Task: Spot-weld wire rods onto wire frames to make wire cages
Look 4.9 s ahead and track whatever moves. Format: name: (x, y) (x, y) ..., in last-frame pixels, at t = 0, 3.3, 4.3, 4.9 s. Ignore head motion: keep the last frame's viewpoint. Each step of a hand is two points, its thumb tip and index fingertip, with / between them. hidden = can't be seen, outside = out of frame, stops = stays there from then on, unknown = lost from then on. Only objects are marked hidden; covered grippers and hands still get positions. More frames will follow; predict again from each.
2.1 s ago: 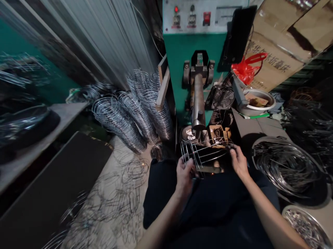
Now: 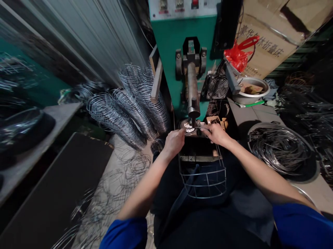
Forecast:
wire cage with curved handle loops: (202, 168) (218, 184) (216, 180) (216, 177)
dark-handled pliers: hidden (227, 184) (248, 201) (272, 189)
left hand: (184, 133)/(186, 134) (207, 175)/(206, 180) (229, 200)/(227, 209) (217, 181)/(214, 182)
right hand: (202, 129)/(200, 132) (234, 197)/(230, 191) (246, 213)/(243, 209) (272, 182)/(269, 183)

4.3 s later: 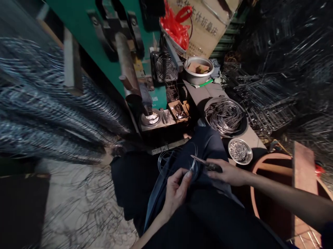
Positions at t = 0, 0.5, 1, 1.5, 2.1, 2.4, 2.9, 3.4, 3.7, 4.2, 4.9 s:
wire cage with curved handle loops: (178, 160) (178, 157) (184, 159) (174, 179) (176, 175) (176, 175) (175, 175) (173, 171) (171, 165) (167, 156) (169, 154)
dark-handled pliers: (207, 165) (224, 148) (219, 136) hidden hidden hidden hidden hidden hidden hidden hidden
left hand: (191, 172)/(192, 180) (179, 160)/(178, 163) (177, 153)/(172, 145) (155, 141)/(154, 146) (153, 148)/(155, 147) (152, 150)/(154, 147) (151, 149)/(152, 153) (147, 149)/(149, 152) (144, 141)/(145, 145) (135, 129)/(136, 132) (135, 126)/(137, 130)
right hand: (206, 175)/(205, 173) (223, 143)/(222, 144) (218, 134)/(220, 132) (181, 139)/(181, 146) (175, 141)/(173, 141) (174, 141)/(173, 140) (173, 141)/(171, 141) (170, 139)/(169, 141) (166, 131)/(166, 133) (161, 118)/(161, 121) (161, 115)/(163, 120)

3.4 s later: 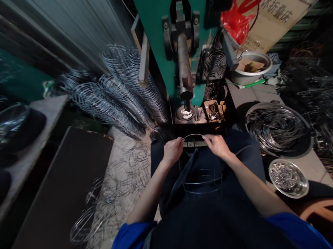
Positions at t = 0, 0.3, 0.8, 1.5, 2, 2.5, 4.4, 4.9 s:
wire cage with curved handle loops: (200, 168) (200, 162) (200, 153) (202, 151) (202, 152) (201, 150) (192, 138) (190, 131)
left hand: (183, 141)/(183, 144) (181, 133)/(181, 137) (178, 121)/(177, 124) (178, 118)/(178, 122) (178, 118)/(178, 122) (178, 118)/(178, 120) (185, 152)/(174, 141) (188, 146)/(176, 140)
right hand: (204, 137)/(202, 138) (202, 129)/(200, 130) (201, 116)/(200, 118) (201, 113)/(201, 117) (201, 113)/(200, 117) (205, 115)/(208, 124) unknown

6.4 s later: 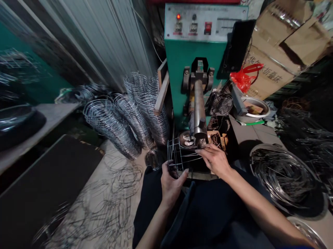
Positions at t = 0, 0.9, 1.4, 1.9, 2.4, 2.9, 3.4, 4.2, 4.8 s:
wire cage with curved handle loops: (187, 154) (186, 150) (193, 171) (210, 209) (206, 202) (196, 173) (193, 167) (188, 159) (185, 152)
small metal clip: hidden hidden hidden hidden hidden (254, 178) (211, 166) (200, 156) (195, 150)
left hand: (186, 169)/(173, 162) (185, 168)/(167, 153) (186, 190)/(179, 182) (200, 240)/(198, 220) (197, 229)/(192, 209) (190, 186)/(182, 174) (186, 183)/(178, 170) (179, 173)/(173, 162) (176, 164)/(171, 156)
right hand: (202, 153)/(196, 153) (235, 155)/(231, 151) unknown

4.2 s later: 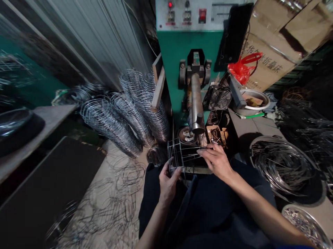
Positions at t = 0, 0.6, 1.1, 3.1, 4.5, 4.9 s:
wire cage with curved handle loops: (187, 154) (184, 147) (185, 145) hidden hidden hidden
small metal clip: (199, 151) (194, 144) hidden hidden hidden hidden
left hand: (180, 168)/(173, 158) (176, 160)/(171, 152) (175, 155)/(170, 147) unknown
right hand: (203, 155)/(198, 153) (198, 148)/(192, 146) (202, 141)/(202, 143) (217, 173)/(217, 172) unknown

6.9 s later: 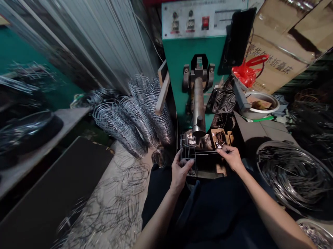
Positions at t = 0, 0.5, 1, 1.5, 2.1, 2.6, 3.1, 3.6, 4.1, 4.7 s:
small wire basket frame: (188, 154) (189, 148) (190, 146) (191, 148) (191, 150) (191, 150) (189, 154) (188, 159) (189, 158) (191, 155)
U-shaped wire rod: hidden hidden hidden hidden hidden hidden (267, 155) (208, 162) (209, 158) (209, 154)
left hand: (193, 160)/(182, 148) (194, 153)/(184, 143) (195, 150)/(184, 141) (197, 150)/(188, 142) (168, 151)/(163, 148) (175, 156)/(170, 148) (193, 159)/(188, 150) (192, 171)/(184, 158) (193, 167)/(185, 155) (194, 162)/(187, 151)
right hand: (217, 149)/(228, 156) (218, 143)/(227, 150) (218, 141)/(228, 148) (244, 147)/(246, 146) (273, 176)/(277, 175) (287, 169)/(288, 173) (287, 149)/(282, 152) (220, 152)/(229, 160) (219, 148)/(229, 156) (219, 145)/(230, 151)

